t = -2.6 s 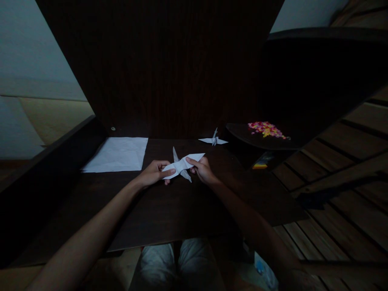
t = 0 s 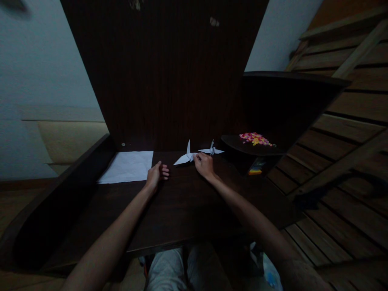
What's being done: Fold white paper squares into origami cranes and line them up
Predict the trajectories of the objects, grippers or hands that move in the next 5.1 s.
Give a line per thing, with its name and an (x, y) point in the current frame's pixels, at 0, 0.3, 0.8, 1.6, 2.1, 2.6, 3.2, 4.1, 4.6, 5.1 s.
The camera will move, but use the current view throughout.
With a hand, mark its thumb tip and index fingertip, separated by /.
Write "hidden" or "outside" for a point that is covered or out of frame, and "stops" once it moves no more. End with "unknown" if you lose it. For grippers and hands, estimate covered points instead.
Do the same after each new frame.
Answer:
white origami crane: (190, 157) (193, 151) (193, 149) (201, 148) stops
white paper square: (129, 167) (129, 167) (129, 167) (129, 167) (129, 167) (127, 165) (130, 162) (183, 164) (186, 165) (184, 168)
white paper square: hidden hidden hidden hidden hidden hidden (141, 166) (137, 169) (129, 168) (129, 166)
left hand: (162, 161)/(166, 167) (162, 163)/(167, 167) (164, 164)/(167, 167) (157, 164)/(156, 167) (149, 168)/(146, 168) (147, 166)/(146, 169) (151, 164)/(149, 167) (164, 166)/(164, 166) (156, 169)/(155, 170) (150, 170)/(152, 167)
right hand: (194, 156)/(193, 160) (198, 150)/(197, 153) (197, 150)/(198, 151) (193, 165)/(197, 170) (187, 171)/(189, 176) (188, 172)/(189, 178) (183, 169)/(183, 174) (198, 163)/(196, 165) stops

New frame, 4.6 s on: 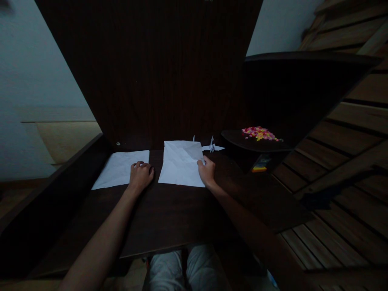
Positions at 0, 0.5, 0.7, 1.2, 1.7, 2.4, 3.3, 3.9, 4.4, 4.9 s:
white paper square: (182, 164) (180, 168) (179, 172) (175, 175) (170, 176) stops
left hand: (153, 169)/(152, 169) (146, 170)/(148, 166) (149, 165)/(150, 163) (173, 185)/(171, 173) (165, 183)/(168, 177) (173, 176)/(175, 167) (171, 168)/(164, 162) (170, 164)/(165, 157) (170, 177)/(166, 162) (168, 176)/(157, 168)
right hand: (200, 161)/(198, 164) (197, 163)/(196, 165) (195, 164)/(194, 166) (189, 171)/(182, 165) (180, 189)/(175, 176) (176, 186)/(173, 172) (174, 185)/(176, 169) (173, 184)/(176, 168) (176, 178)/(179, 167) (176, 181)/(178, 168)

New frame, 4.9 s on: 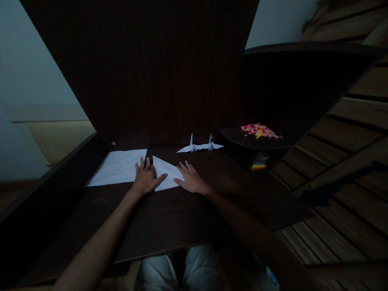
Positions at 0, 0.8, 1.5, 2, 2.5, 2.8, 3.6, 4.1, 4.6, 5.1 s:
white paper square: (167, 175) (170, 176) (173, 171) (173, 170) (173, 168) (180, 171) (176, 182) (174, 189) (172, 178) (168, 180)
left hand: (166, 175)/(155, 168) (162, 170)/(153, 152) (167, 173)/(159, 156) (165, 170)/(162, 165) (160, 169)/(164, 166) (166, 178)/(173, 174) (168, 179)/(168, 177) (170, 182)/(170, 184) (167, 173)/(166, 174) (167, 170)/(166, 173)
right hand: (174, 180)/(176, 167) (178, 175)/(179, 160) (180, 170)/(178, 162) (180, 168)/(180, 166) (185, 157)/(179, 166) (184, 161)/(181, 161) (178, 171)/(178, 166) (174, 176)/(176, 176) (174, 174)/(178, 177) (175, 173)/(176, 177)

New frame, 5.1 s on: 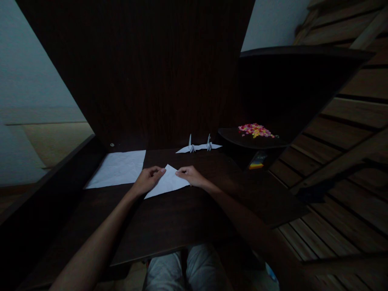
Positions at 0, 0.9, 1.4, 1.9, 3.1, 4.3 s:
white paper square: (168, 181) (167, 172) (174, 170) (173, 169) (176, 177) (175, 171)
left hand: (166, 171)/(166, 174) (160, 164)/(159, 172) (165, 169)/(161, 176) (162, 168)/(165, 163) (164, 173)/(166, 168) (175, 176)/(166, 159)
right hand: (174, 174)/(175, 178) (175, 174)/(176, 172) (178, 167)/(178, 167) (178, 168)/(178, 166) (176, 174)/(175, 167) (176, 166)/(179, 172)

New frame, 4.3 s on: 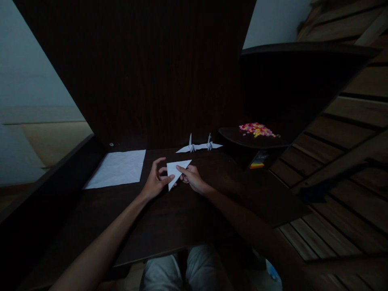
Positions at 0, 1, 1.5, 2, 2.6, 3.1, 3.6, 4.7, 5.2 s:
white paper square: (175, 171) (176, 170) (174, 165) (175, 162) (165, 158) (174, 164) (177, 167) (175, 172) (175, 179)
left hand: (175, 176)/(166, 159) (176, 177)/(172, 162) (172, 175)/(169, 165) (168, 168)/(167, 164) (161, 164)/(159, 169) (169, 173)/(166, 173) (171, 178)/(169, 175) (163, 166)/(155, 165) (177, 184)/(173, 166)
right hand: (176, 166)/(179, 172) (189, 155)/(186, 168) (184, 160)/(184, 170) (180, 163)/(181, 167) (183, 161)/(184, 161) (182, 162)/(184, 163) (186, 163)/(185, 163) (180, 173)/(180, 169) (174, 177)/(176, 172)

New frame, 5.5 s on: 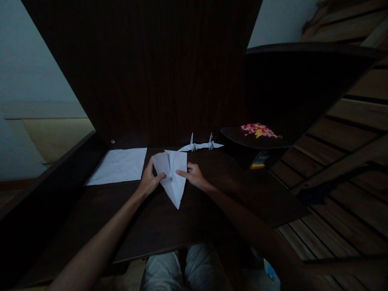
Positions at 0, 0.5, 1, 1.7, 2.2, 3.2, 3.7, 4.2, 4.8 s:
left hand: (165, 173)/(162, 155) (148, 169)/(145, 158) (173, 183)/(171, 171) (173, 183)/(174, 174) (173, 183)/(172, 168) (173, 182)/(173, 170) (167, 181)/(173, 175) (166, 182)/(173, 176) (173, 180)/(175, 174)
right hand: (176, 172)/(177, 169) (184, 168)/(186, 170) (185, 174)/(185, 169) (183, 176)/(183, 171) (182, 179)/(182, 176) (179, 195)/(170, 174) (178, 193)/(170, 176) (175, 186)/(170, 175) (174, 194)/(173, 168)

